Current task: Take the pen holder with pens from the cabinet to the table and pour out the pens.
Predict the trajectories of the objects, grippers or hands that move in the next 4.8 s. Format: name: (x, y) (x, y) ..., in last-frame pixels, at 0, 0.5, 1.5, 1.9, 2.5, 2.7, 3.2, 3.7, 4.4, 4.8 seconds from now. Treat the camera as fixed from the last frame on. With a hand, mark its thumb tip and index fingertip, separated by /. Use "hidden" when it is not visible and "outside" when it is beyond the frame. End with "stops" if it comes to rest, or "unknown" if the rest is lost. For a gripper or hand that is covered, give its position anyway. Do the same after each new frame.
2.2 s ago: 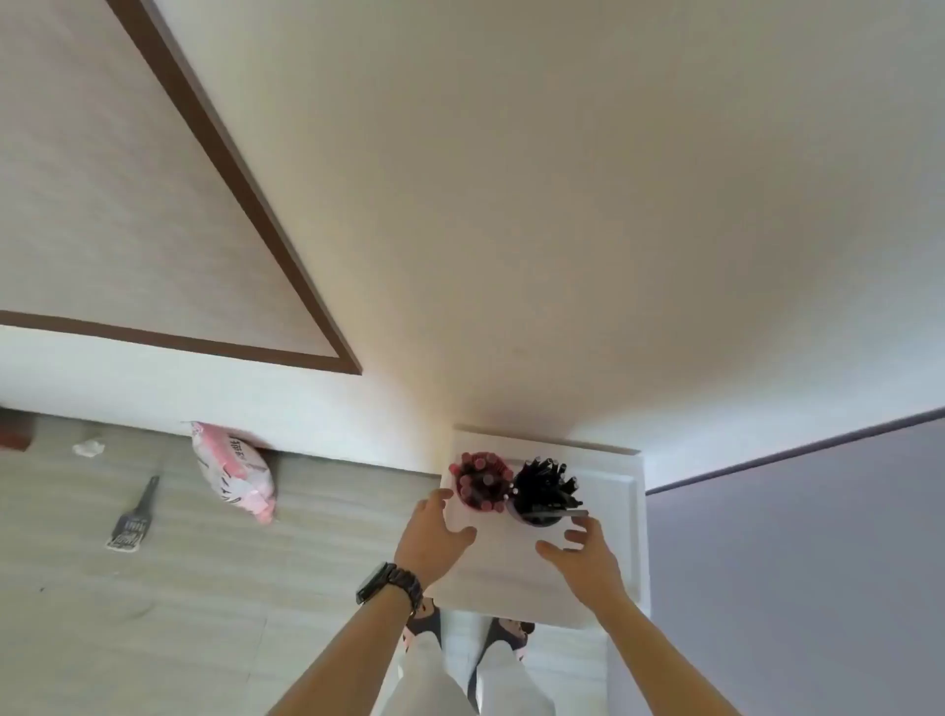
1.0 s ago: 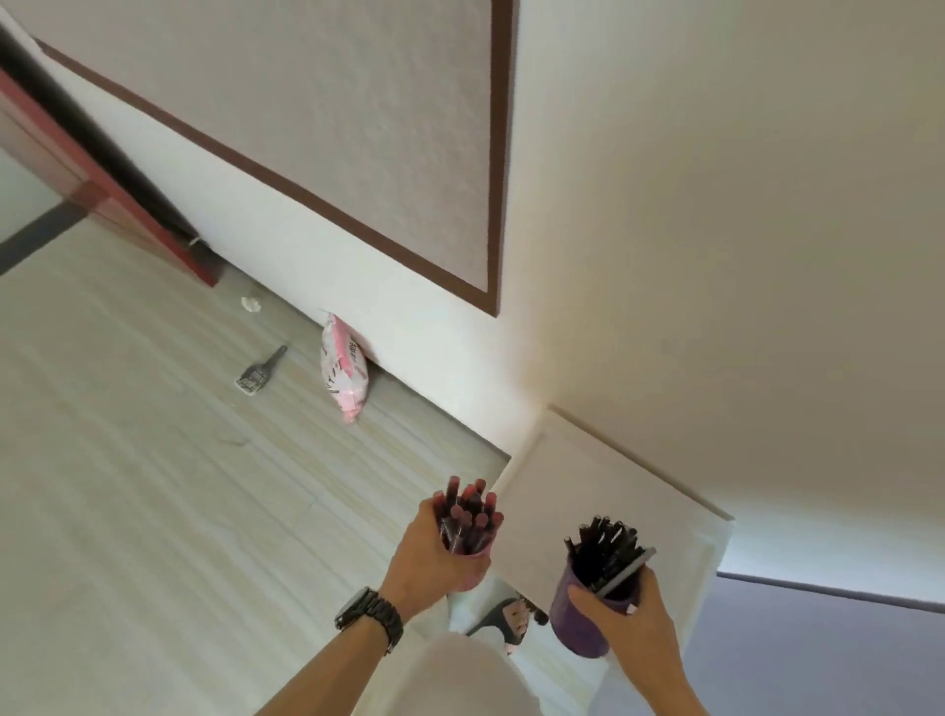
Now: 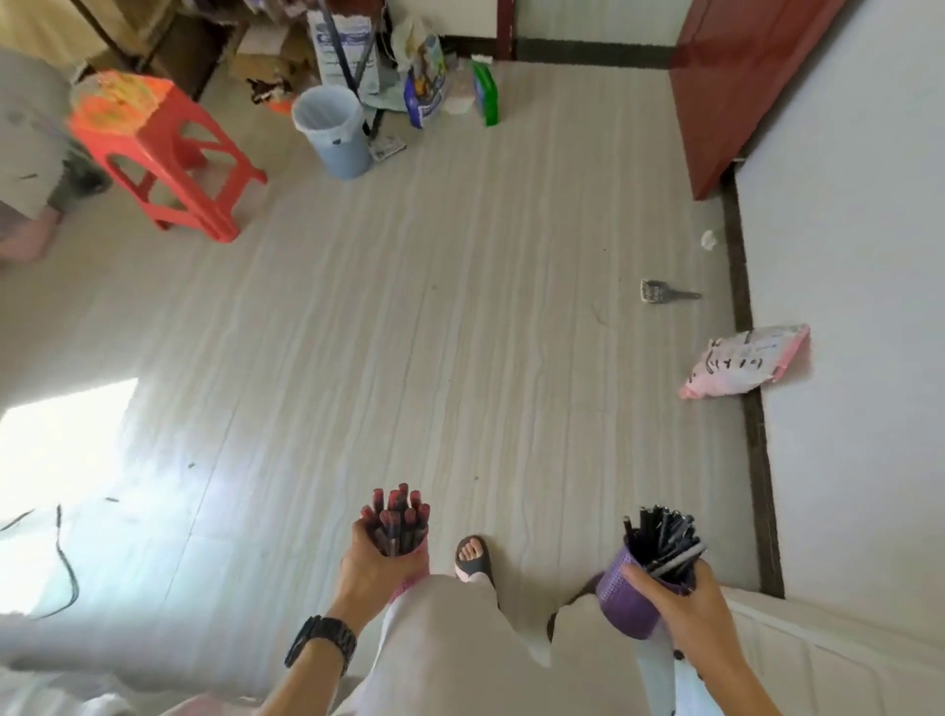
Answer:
pink pen holder: (402, 558) (322, 505) (193, 236) (142, 151) (109, 88) (100, 68) outside outside outside outside
purple pen holder: (638, 593) (511, 433) (348, 177) (296, 115) outside outside outside outside outside outside
bunch of red markers: (396, 520) (308, 474) (174, 229) (122, 141) (90, 85) (86, 65) outside outside outside outside
bunch of black pens: (663, 543) (520, 391) (355, 158) (306, 100) outside outside outside outside outside outside
left hand: (431, 551)/(392, 519) (346, 491)/(311, 479) (208, 221)/(179, 231) (151, 133)/(125, 136) (116, 71)/(96, 88) (108, 54)/(89, 67) outside outside outside outside
right hand: (623, 578)/(655, 556) (490, 427)/(521, 419) (328, 178)/(361, 173) (277, 111)/(308, 110) outside outside outside outside outside outside

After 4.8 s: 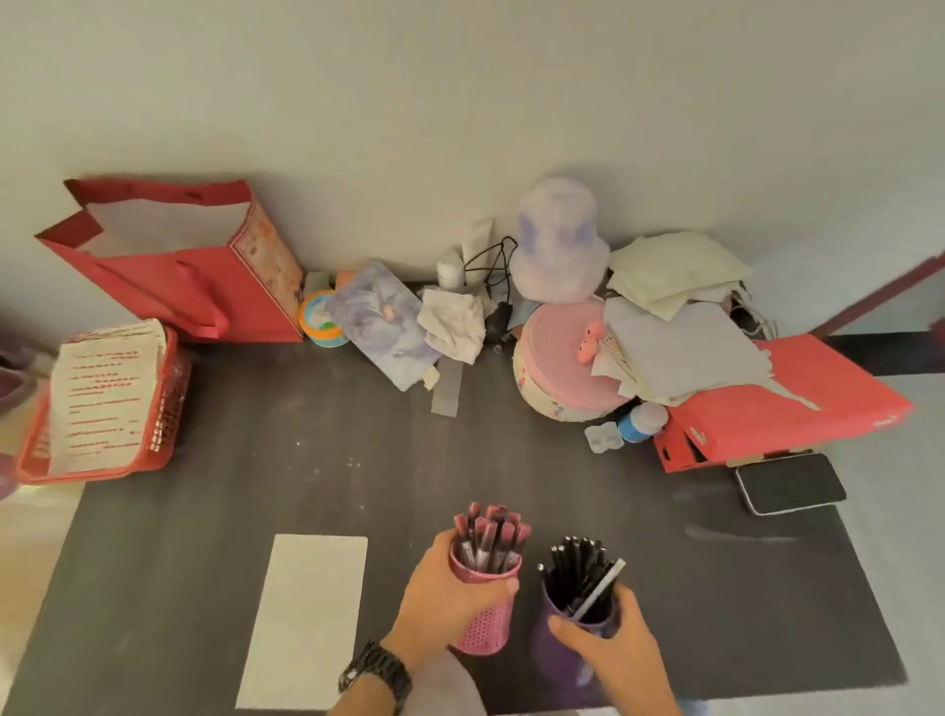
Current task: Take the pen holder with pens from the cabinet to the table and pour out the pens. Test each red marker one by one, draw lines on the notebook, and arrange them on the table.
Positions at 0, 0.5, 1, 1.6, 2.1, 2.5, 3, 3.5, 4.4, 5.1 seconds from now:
pink pen holder: (483, 601) (499, 536) (505, 557) (481, 610) outside outside (151, 554) (159, 510) stops
purple pen holder: (573, 632) (562, 544) (583, 546) (567, 622) (546, 687) (458, 695) (238, 525) (229, 504) stops
bunch of red markers: (490, 537) (495, 481) (508, 459) (507, 496) stops
bunch of black pens: (582, 576) (558, 488) (560, 461) (572, 488) stops
lined white notebook: (304, 620) (304, 620) (304, 620) (304, 620) (304, 620) (304, 620) (304, 620) (304, 620) (356, 615) (371, 651)
left hand: (520, 589)/(481, 543) (525, 500)/(482, 497) (540, 516)/(475, 488) (527, 582)/(476, 538) outside/(318, 685) outside (173, 565)/(102, 538) (169, 524)/(109, 482) (325, 604)/(323, 556) (348, 579)/(348, 536)
right hand: (546, 633)/(588, 582) (539, 512)/(567, 517) (545, 508)/(573, 515) (540, 592)/(571, 585) outside/(561, 638) outside/(468, 637) (200, 563)/(240, 488) (193, 543)/(234, 472) (380, 627)/(383, 573) (415, 623)/(405, 585)

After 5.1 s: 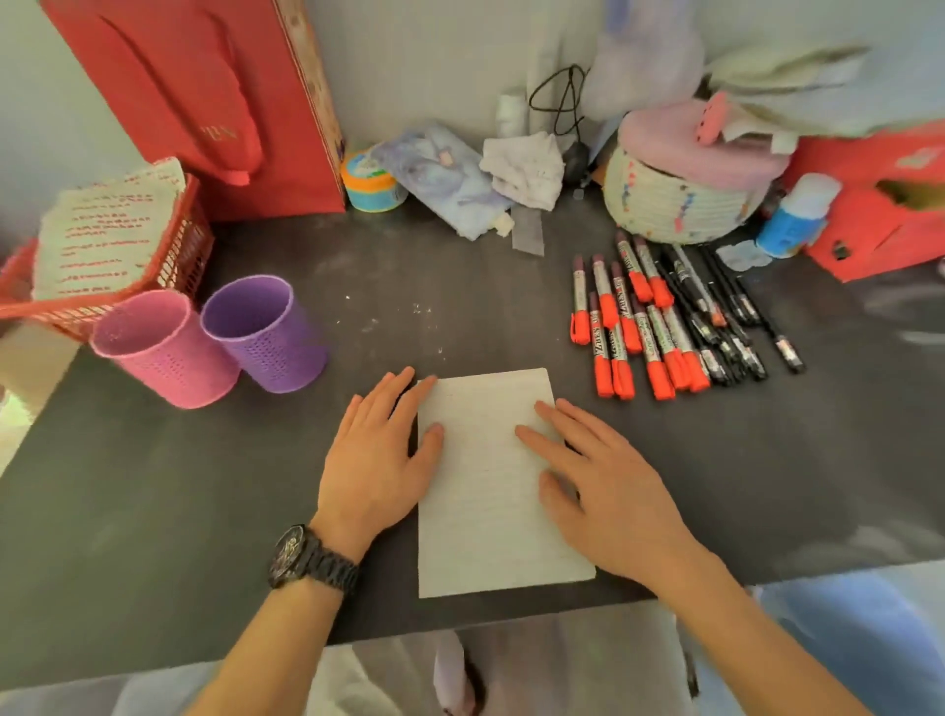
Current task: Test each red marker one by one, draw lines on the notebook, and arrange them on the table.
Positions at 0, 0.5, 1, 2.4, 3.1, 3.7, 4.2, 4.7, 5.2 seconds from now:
lined white notebook: (495, 480) (485, 506) (485, 506) (485, 506) (485, 506) (485, 506) (485, 506) (490, 507) (537, 546)
red marker: (579, 301) (579, 301) (573, 304) (469, 492) (559, 525) (540, 583) (649, 493) (622, 435) (559, 474)
left hand: (437, 421)/(428, 375) (442, 445)/(420, 388) (437, 437)/(417, 386) (463, 480)/(500, 485) (485, 496)/(510, 578) (477, 547)/(483, 578) (385, 477)/(381, 554) (454, 428)/(422, 384) (460, 473)/(432, 414)
right hand: (545, 471)/(518, 428) (571, 353)/(599, 315) (575, 337)/(596, 323) (562, 518)/(545, 515) (597, 473)/(563, 507) (579, 492)/(616, 570) (692, 408)/(700, 478) (662, 412)/(591, 407) (533, 492)/(521, 457)

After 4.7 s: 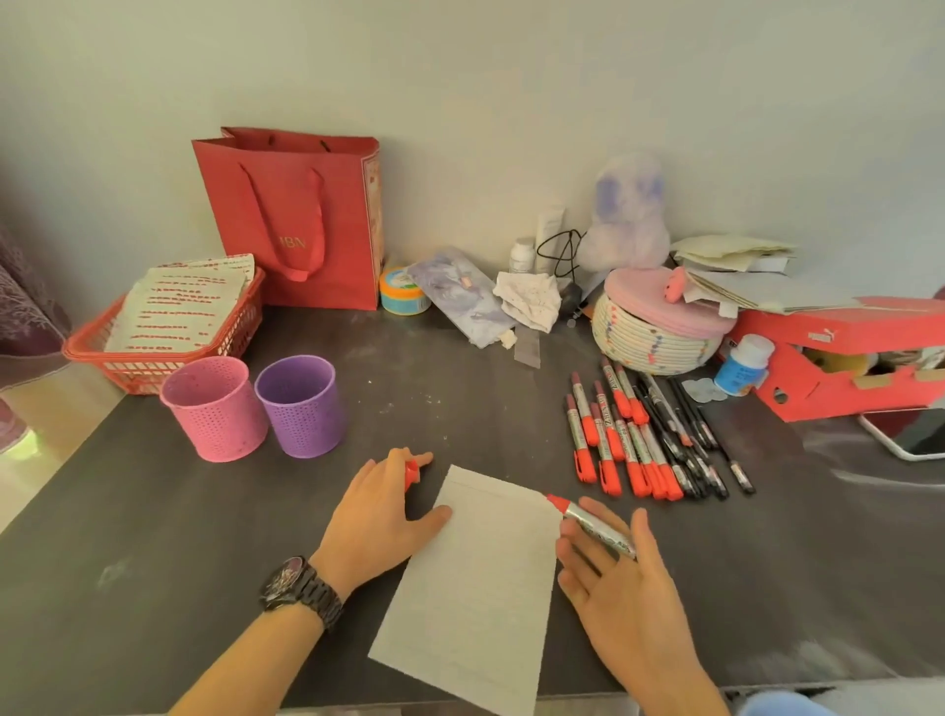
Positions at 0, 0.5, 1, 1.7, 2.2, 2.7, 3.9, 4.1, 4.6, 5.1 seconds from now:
lined white notebook: (475, 588) (515, 628) (521, 639) (506, 630) stops
red marker: (598, 528) (539, 561) (548, 579) (518, 501) (512, 501) (504, 498) (496, 491) stops
left hand: (453, 506)/(428, 464) (455, 547)/(435, 491) (450, 563)/(430, 525) (453, 564)/(429, 535) (446, 542)/(419, 530) (446, 543)/(427, 518) (449, 545)/(422, 507) stops
right hand: (631, 508)/(573, 499) (518, 573)/(509, 539) (525, 590)/(516, 550) (485, 479)/(489, 502) (477, 478)/(482, 498) (472, 481)/(479, 501) (461, 475)/(468, 495) (458, 476)/(466, 496) (462, 477)/(467, 498) (466, 477)/(468, 498)

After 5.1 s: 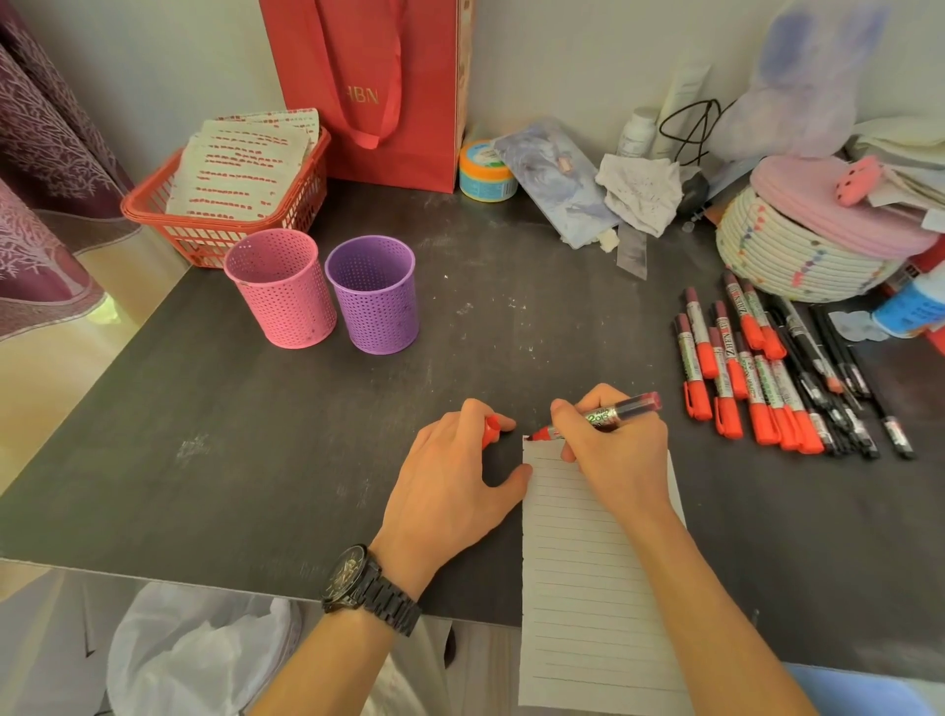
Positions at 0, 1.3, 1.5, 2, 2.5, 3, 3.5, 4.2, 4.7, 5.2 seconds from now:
red marker: (595, 419) (618, 448) (620, 450) (602, 458) (569, 452) (563, 457) (558, 458) (638, 544) outside outside
left hand: (535, 470)/(508, 427) (484, 430)/(505, 421) (504, 444)/(515, 403) (502, 445)/(504, 417) (503, 447)/(508, 416) (499, 453)/(506, 426) (503, 458)/(509, 428) (501, 399)/(507, 294) (566, 444)/(528, 509) (617, 479)/(582, 541)
right hand: (559, 398)/(562, 423) (615, 423)/(596, 443) (613, 429)/(599, 444) (589, 459)/(586, 445) (567, 463)/(571, 443) (562, 460)/(582, 432) (558, 456)/(571, 445) (628, 537)/(599, 525) (582, 655)/(563, 666) (626, 683)/outside

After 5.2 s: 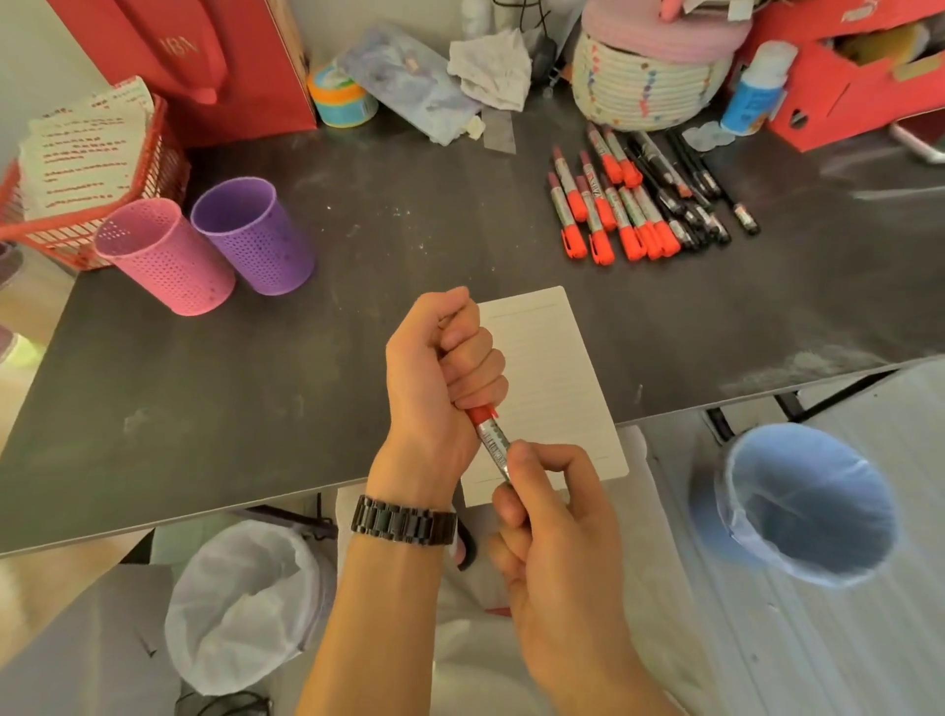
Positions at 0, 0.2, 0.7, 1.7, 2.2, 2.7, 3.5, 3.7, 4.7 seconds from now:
red marker: (493, 440) (489, 433) (487, 408) (159, 417) (163, 425) (162, 435) (160, 415) stops
red marker: (565, 216) (565, 216) (565, 216) (565, 216) (565, 216) (565, 216) (565, 216) (565, 216) (458, 292)
left hand: (466, 297)/(442, 348) (452, 294)/(434, 343) (447, 418)/(464, 389) (125, 435)/(113, 429) (138, 456)/(128, 443) (172, 462)/(127, 446) (547, 234)/(521, 230) (583, 226)/(540, 228) (442, 335)/(447, 334)
right hand: (511, 444)/(509, 472) (513, 431)/(502, 450) (501, 405)/(511, 390) (285, 430)/(294, 363) (295, 430)/(299, 368) (293, 430)/(293, 370) (576, 326)/(572, 294) (576, 328)/(572, 297) (600, 293)/(604, 277)

